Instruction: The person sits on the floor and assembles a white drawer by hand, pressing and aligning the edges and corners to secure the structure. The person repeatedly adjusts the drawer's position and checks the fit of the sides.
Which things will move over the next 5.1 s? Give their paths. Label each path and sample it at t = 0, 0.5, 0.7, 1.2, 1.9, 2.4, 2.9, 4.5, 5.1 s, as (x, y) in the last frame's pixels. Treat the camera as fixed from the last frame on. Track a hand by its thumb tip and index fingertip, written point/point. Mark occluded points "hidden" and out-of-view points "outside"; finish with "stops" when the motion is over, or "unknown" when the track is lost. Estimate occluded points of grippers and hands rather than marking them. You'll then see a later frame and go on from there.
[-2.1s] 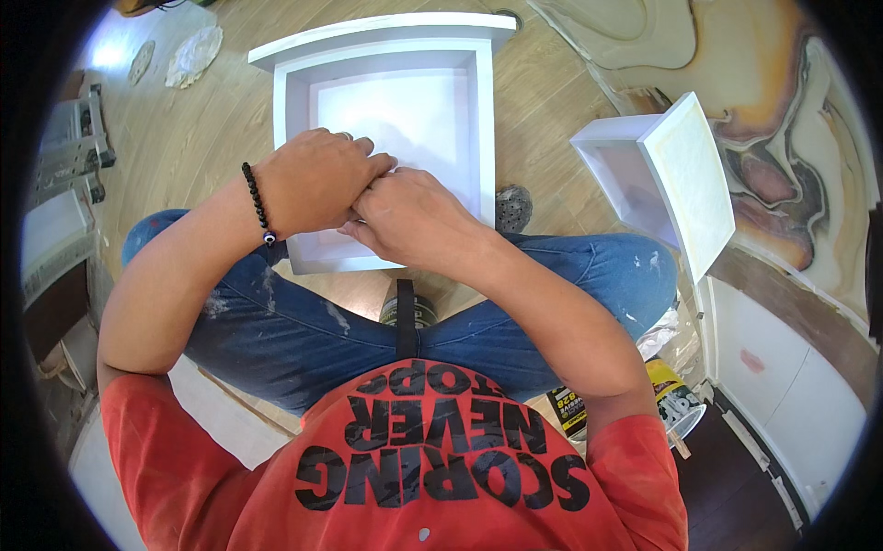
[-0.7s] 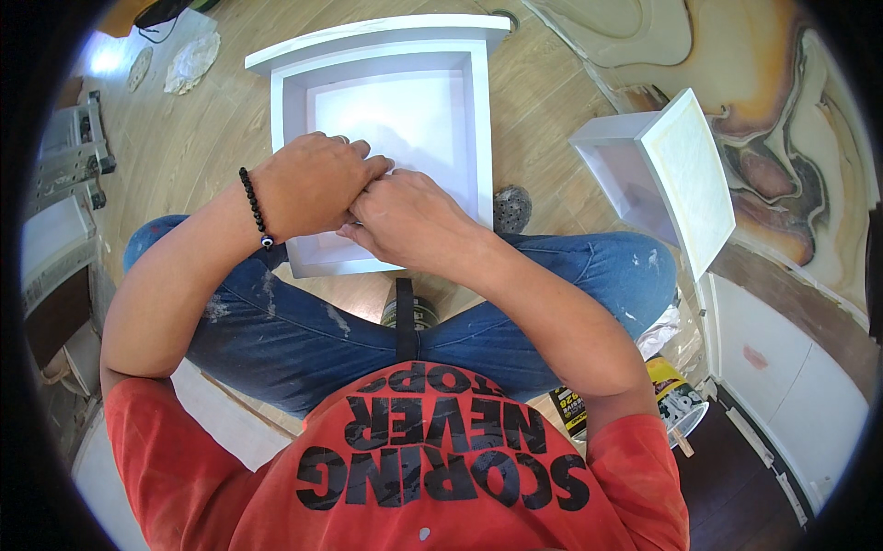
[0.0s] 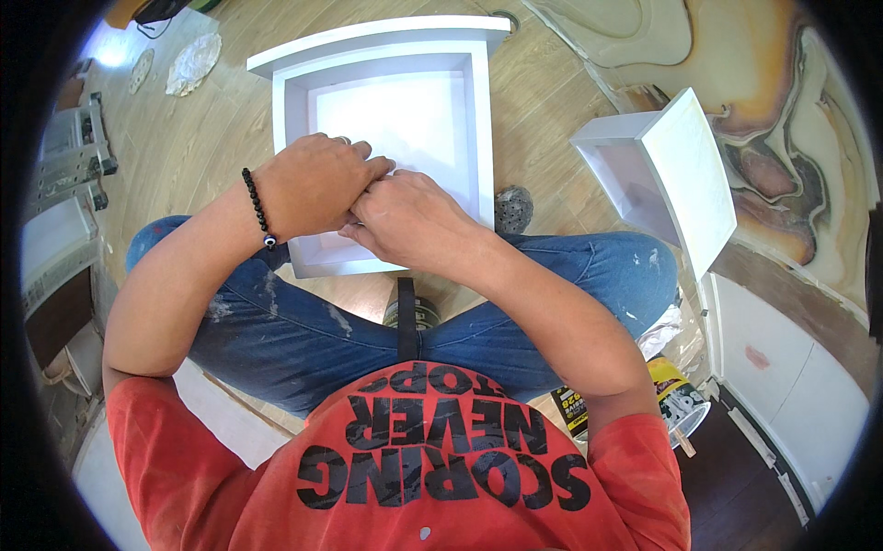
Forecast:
left hand: (344, 214)/(381, 166) (342, 212)/(380, 166) (341, 211)/(380, 166) (347, 212)/(377, 166) (349, 213)/(378, 165) (349, 210)/(379, 165) (356, 200)/(388, 166) (297, 59)/(295, 40) (296, 53)/(288, 40)

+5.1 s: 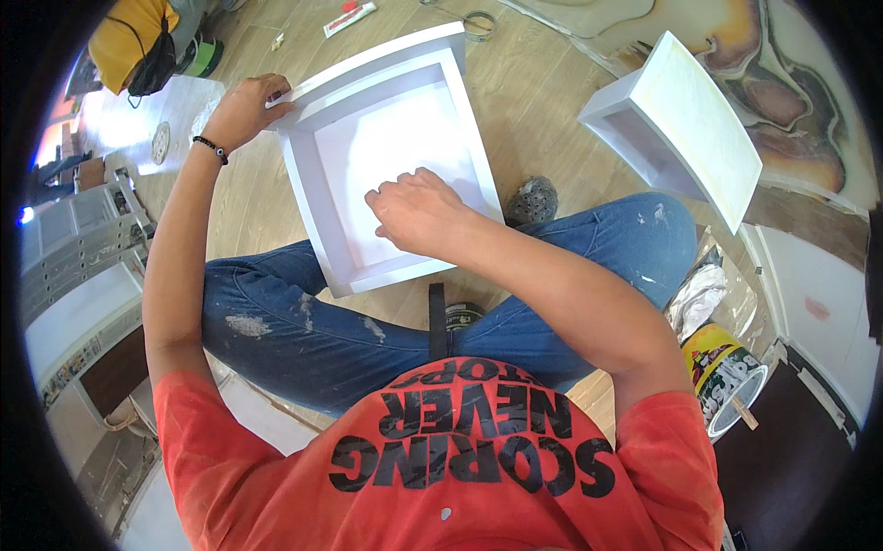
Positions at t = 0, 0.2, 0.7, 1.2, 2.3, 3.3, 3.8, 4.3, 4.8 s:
right hand: (383, 231)/(386, 209) (386, 232)/(387, 209) (385, 231)/(386, 210) (387, 231)/(391, 211) (381, 227)/(381, 213) (381, 228)/(381, 209) (377, 209)/(382, 186) (692, 212)/(687, 198) (685, 185)/(690, 170)

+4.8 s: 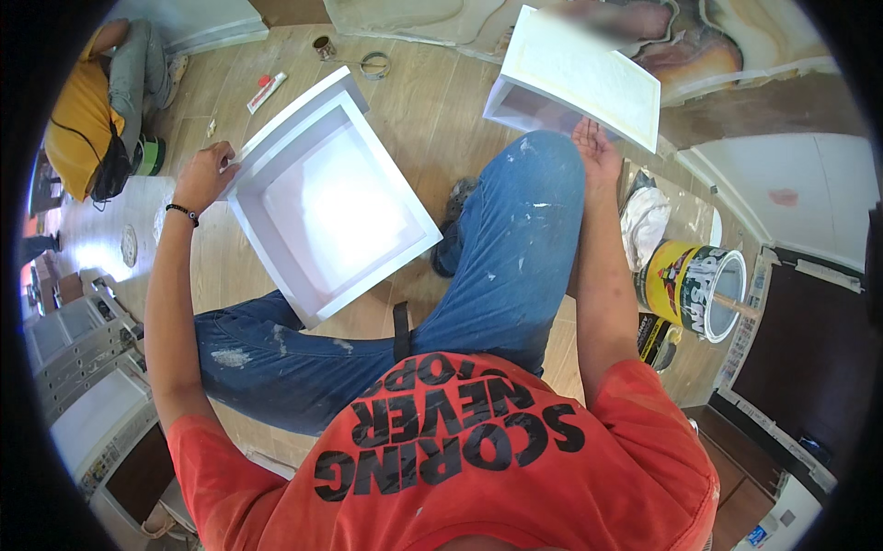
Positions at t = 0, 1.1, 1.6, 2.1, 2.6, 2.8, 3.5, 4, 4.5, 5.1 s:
right hand: (597, 134)/(599, 120) (622, 143)/(620, 133) (591, 132)/(597, 120) (560, 113)/(553, 100) (580, 123)/(575, 105) (559, 115)/(553, 97) (526, 107)/(519, 81) (537, 111)/(534, 92) (562, 117)/(556, 100) (578, 116)/(572, 105)

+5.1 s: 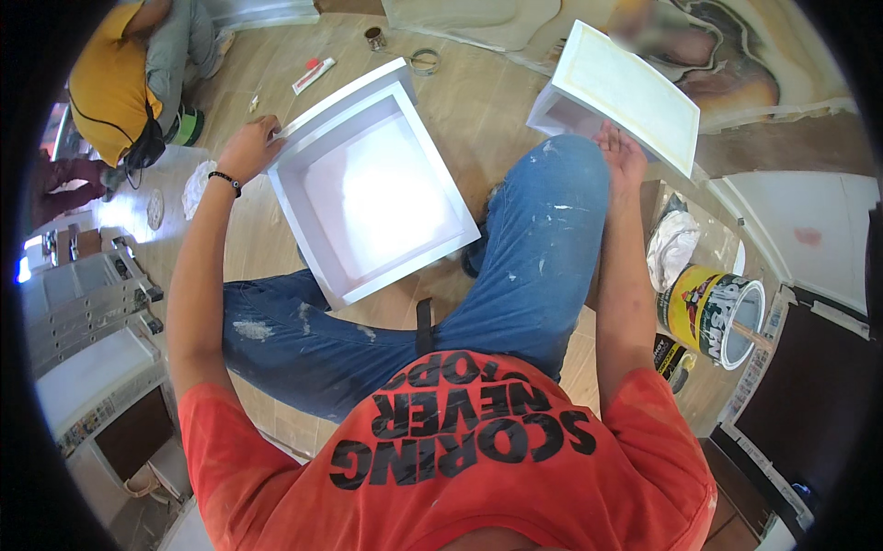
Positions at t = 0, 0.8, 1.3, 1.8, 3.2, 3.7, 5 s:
left hand: (281, 140)/(273, 134) (282, 141)/(274, 133) (282, 140)/(275, 132) (279, 142)/(273, 133) (271, 147)/(270, 135) (249, 169)/(250, 158) (325, 112)/(323, 100)
right hand: (620, 134)/(615, 123) (625, 140)/(619, 129) (622, 144)/(624, 131) (640, 155)/(644, 147) (388, 63)/(385, 59) (411, 115)/(424, 86) (435, 153)/(437, 124)

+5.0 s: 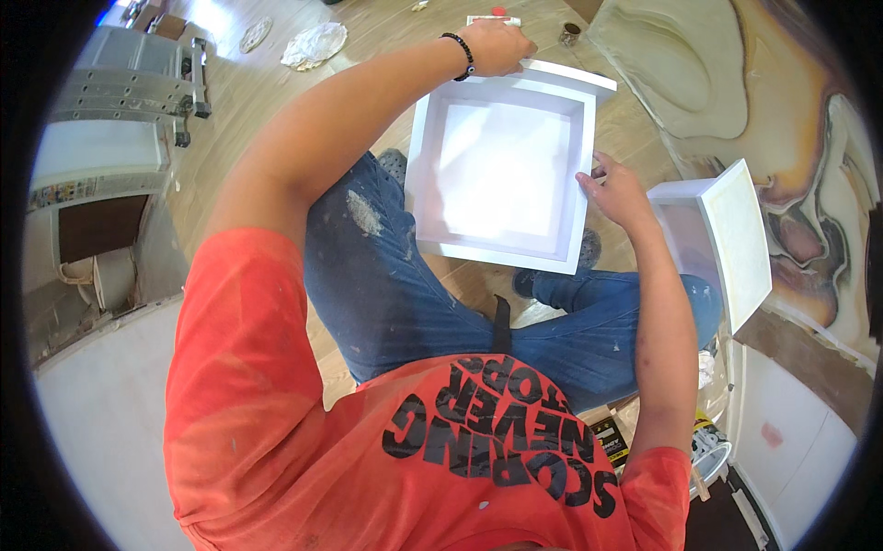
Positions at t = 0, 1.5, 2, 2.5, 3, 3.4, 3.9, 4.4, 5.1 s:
white wooden drawer: (502, 163) (508, 163) (510, 158) (537, 156) (532, 147) (538, 148) (533, 147) stops
left hand: (516, 68)/(519, 56) (424, 75)/(416, 60) (412, 61)/(404, 54) (384, 39)/(379, 43) (435, 72)/(439, 58) (438, 90)/(442, 80) (438, 79)/(440, 70) (432, 75)/(437, 62) (434, 80)/(438, 62)
right hand: (581, 176)/(594, 153) (580, 166)/(602, 162) (582, 163)/(606, 153) (588, 158)/(605, 142) (598, 147)/(612, 146) (600, 148)/(614, 145) stops

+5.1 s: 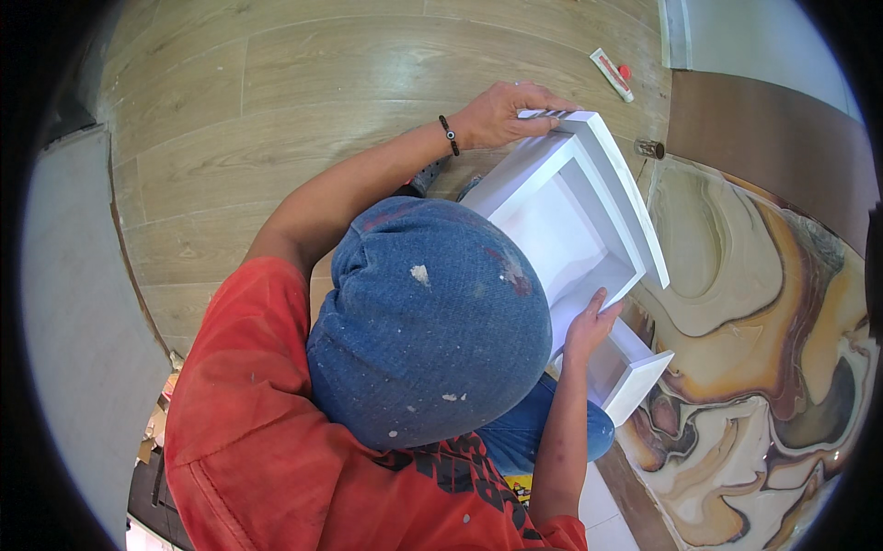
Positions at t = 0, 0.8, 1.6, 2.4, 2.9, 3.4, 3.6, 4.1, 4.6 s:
white wooden drawer: (557, 241) (556, 246) (560, 241) (542, 267) stops
left hand: (556, 126)/(576, 111) (550, 123)/(551, 113) (560, 129)/(581, 115) outside (694, 412)/(711, 379) (558, 341)/(583, 311) (534, 363)/(570, 331) (493, 351)/(542, 327) (484, 342)/(537, 317)
right hand: (604, 291)/(616, 289) (604, 297)/(619, 292) (604, 292)/(619, 286) (653, 314)/(661, 299) outside outside (574, 526)/(587, 514) (516, 419)/(537, 416) (517, 422)/(532, 409)

